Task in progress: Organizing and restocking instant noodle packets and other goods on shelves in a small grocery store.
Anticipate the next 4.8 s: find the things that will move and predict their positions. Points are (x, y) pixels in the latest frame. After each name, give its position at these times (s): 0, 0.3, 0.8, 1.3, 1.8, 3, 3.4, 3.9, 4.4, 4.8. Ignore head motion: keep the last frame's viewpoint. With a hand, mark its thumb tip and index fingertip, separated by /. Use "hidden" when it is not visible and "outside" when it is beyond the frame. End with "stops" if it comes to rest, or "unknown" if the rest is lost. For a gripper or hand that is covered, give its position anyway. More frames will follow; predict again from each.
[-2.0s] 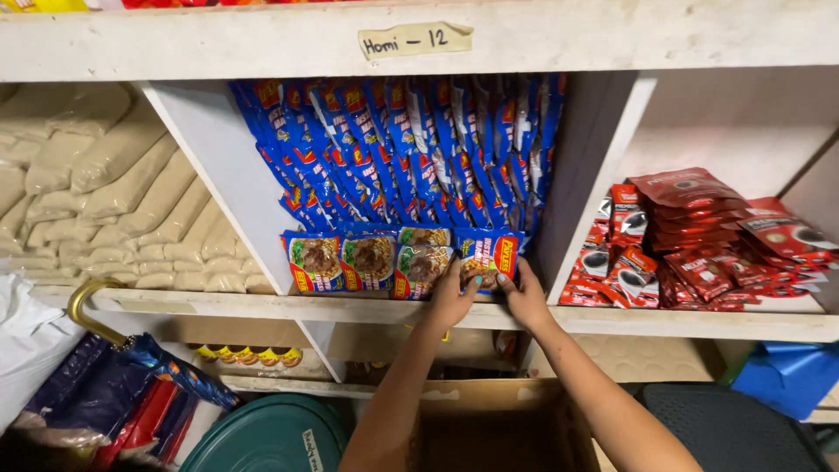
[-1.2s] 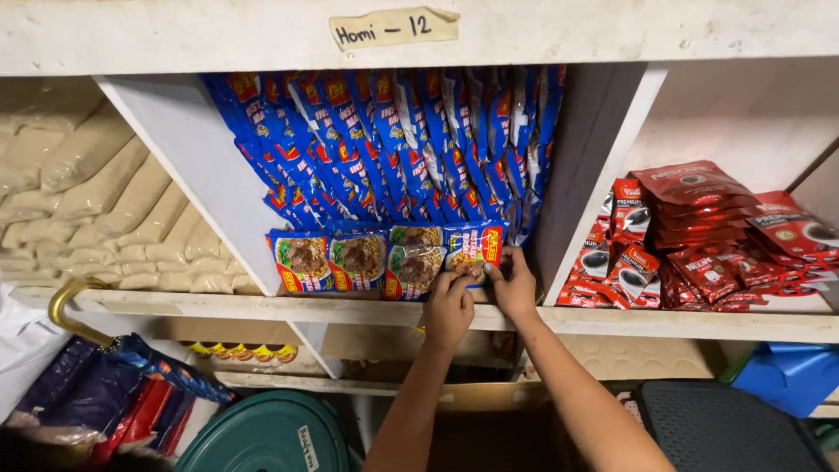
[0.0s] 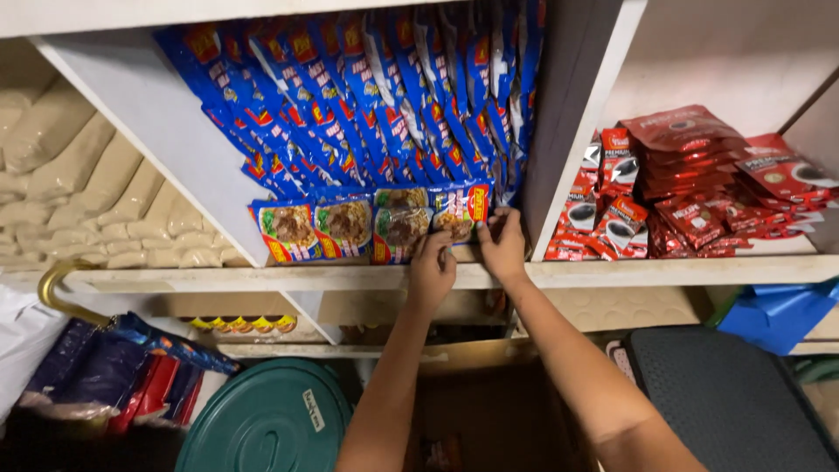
blue instant noodle packet: (440, 452) (440, 452) (440, 452) (440, 452) (429, 391) (487, 415) (485, 420) (471, 413) (453, 413) (434, 421)
large open cardboard box: (498, 409) (498, 409) (498, 409) (454, 403) (445, 397) (480, 408) stops
left hand: (448, 251)/(447, 234) (444, 316)/(443, 297) (452, 397)/(447, 382) (460, 441)/(457, 420) (456, 459)/(458, 447) (493, 410)/(481, 390) (483, 413)/(472, 387) (481, 410)/(471, 383) (478, 408)/(467, 379) (470, 408)/(454, 378)
right hand: (481, 223)/(498, 212) (497, 262)/(503, 253) (479, 388)/(475, 377) (466, 424)/(459, 396) (444, 395)/(457, 368) (521, 392)/(516, 387) (504, 397)/(505, 390) (501, 406)/(508, 403) (504, 405)/(504, 396) (486, 401)/(485, 392)

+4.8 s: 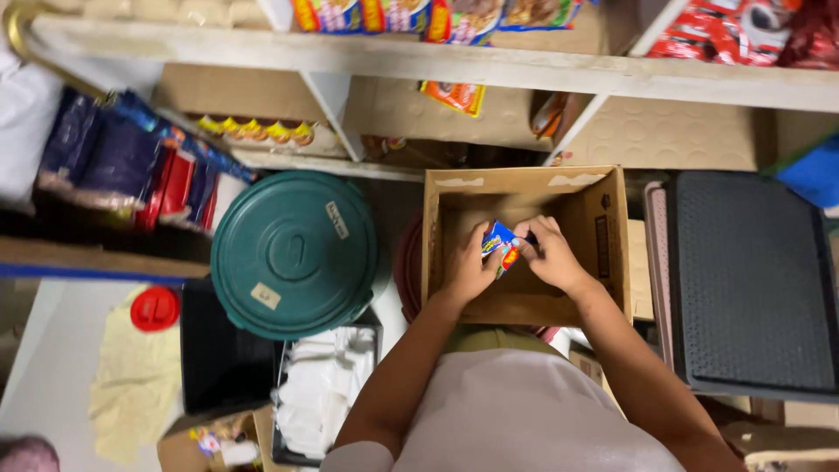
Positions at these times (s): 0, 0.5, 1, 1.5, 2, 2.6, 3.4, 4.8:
blue instant noodle packet: (501, 245) (492, 245) (499, 261) (499, 258) (492, 259) (507, 224) (492, 230) (488, 244)
left hand: (501, 249)/(487, 220) (485, 241)/(477, 238) (493, 252)/(485, 240) (479, 239)/(486, 240) (451, 239)/(468, 253) (516, 258)/(508, 247) (459, 236)/(462, 235) (446, 240)/(461, 238)
right hand: (518, 244)/(518, 235) (507, 232)/(506, 227) (502, 241)/(503, 235) (496, 238)/(496, 228) (498, 229)/(495, 224) (528, 189)/(521, 197) (514, 209)/(515, 206) (507, 204)/(502, 221)

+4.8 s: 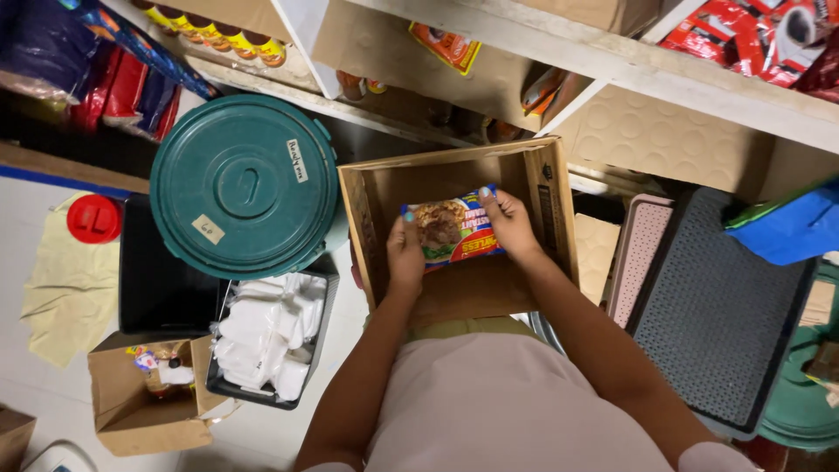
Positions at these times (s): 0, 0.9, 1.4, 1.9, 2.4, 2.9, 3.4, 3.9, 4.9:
blue instant noodle packet: (454, 229) (451, 235) (449, 227) (445, 243) (453, 246) (450, 247) (464, 212) (454, 219) (458, 232)
left hand: (410, 216)/(426, 217) (409, 216)/(417, 218) (408, 214)/(421, 225) (445, 241)/(441, 239) (428, 225)/(434, 234) (410, 213)/(427, 216) (438, 227)/(430, 208) (416, 215)/(433, 209) (424, 217)/(445, 220)
right hand: (482, 192)/(473, 209) (473, 199)/(466, 214) (489, 185)/(486, 197) (436, 255)/(438, 226) (469, 209)/(470, 218) (465, 204)/(464, 228) (500, 179)/(492, 205) (491, 185)/(489, 211) (474, 202)/(468, 205)

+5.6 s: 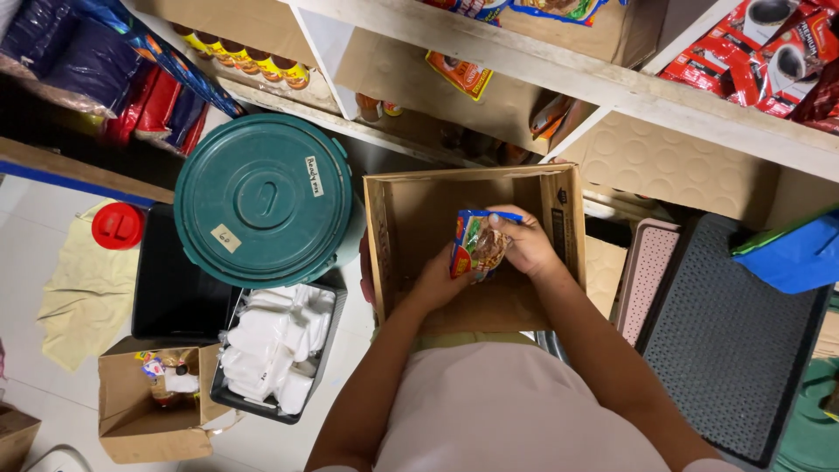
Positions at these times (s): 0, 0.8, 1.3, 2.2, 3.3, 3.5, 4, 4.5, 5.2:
blue instant noodle packet: (480, 243) (477, 243) (469, 245) (483, 244) (473, 256) (475, 260) (454, 246) stops
left hand: (478, 274)/(469, 241) (466, 269)/(456, 248) (445, 238)/(425, 224) (472, 263)/(458, 238) (468, 267)/(464, 230) (472, 269)/(463, 224) (449, 255)/(434, 229) (449, 256)/(442, 228) (439, 246)/(429, 226)
right hand: (495, 217)/(489, 211) (489, 225)/(489, 222) (496, 214)/(497, 227) (488, 227)/(477, 222) (494, 213)/(467, 227) (490, 216)/(468, 227) (490, 212)/(491, 208) (476, 237)/(471, 240) (471, 243)/(470, 261)

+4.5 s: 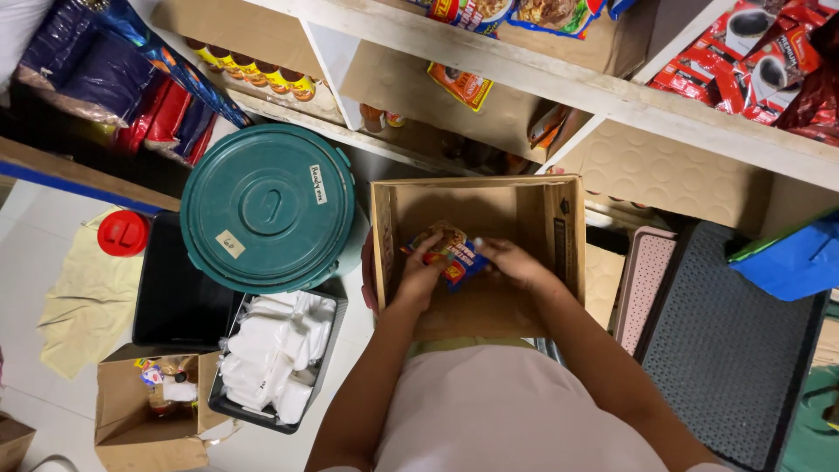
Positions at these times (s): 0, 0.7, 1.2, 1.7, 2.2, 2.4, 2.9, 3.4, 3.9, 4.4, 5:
blue instant noodle packet: (450, 254) (448, 250) (441, 248) (442, 247) (443, 245) (444, 245) (448, 250) (465, 236) (478, 225) (507, 186) (569, 46)
left hand: (450, 261)/(443, 234) (439, 252)/(430, 232) (442, 253)/(425, 231) (443, 253)/(425, 231) (445, 253)/(427, 228) (446, 256)/(430, 228) (453, 262)/(439, 231) (460, 259)/(431, 205) (462, 235)/(453, 198) (485, 196)/(479, 181) (536, 57)/(532, 23)
right hand: (476, 243)/(471, 247) (471, 248)/(470, 267) (463, 265)/(461, 269) (464, 254)/(463, 261) (476, 240)/(474, 246) (483, 235)/(485, 242) (507, 223)/(505, 224) (488, 229)/(481, 223) (507, 239)/(500, 221) (527, 210)/(528, 190) (583, 77)/(598, 50)

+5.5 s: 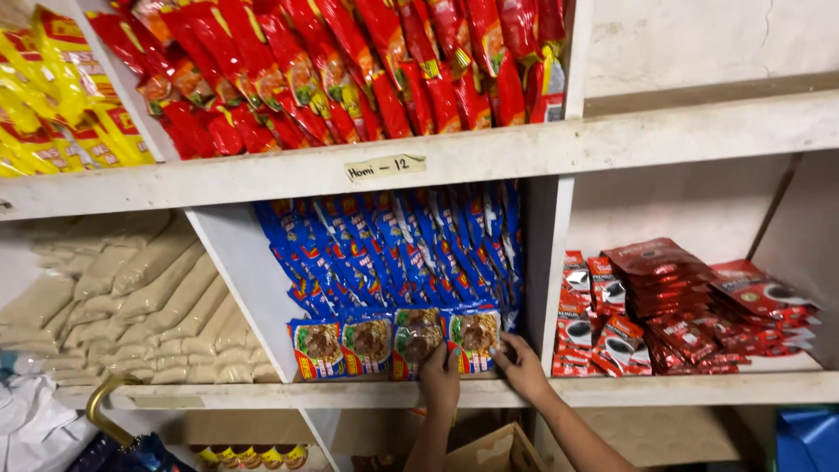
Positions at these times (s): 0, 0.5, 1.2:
left hand: (455, 352)/(451, 338) (452, 354)/(444, 341) (453, 354)/(421, 341)
right hand: (494, 353)/(498, 332) (492, 360)/(494, 342) (488, 370)/(492, 344)

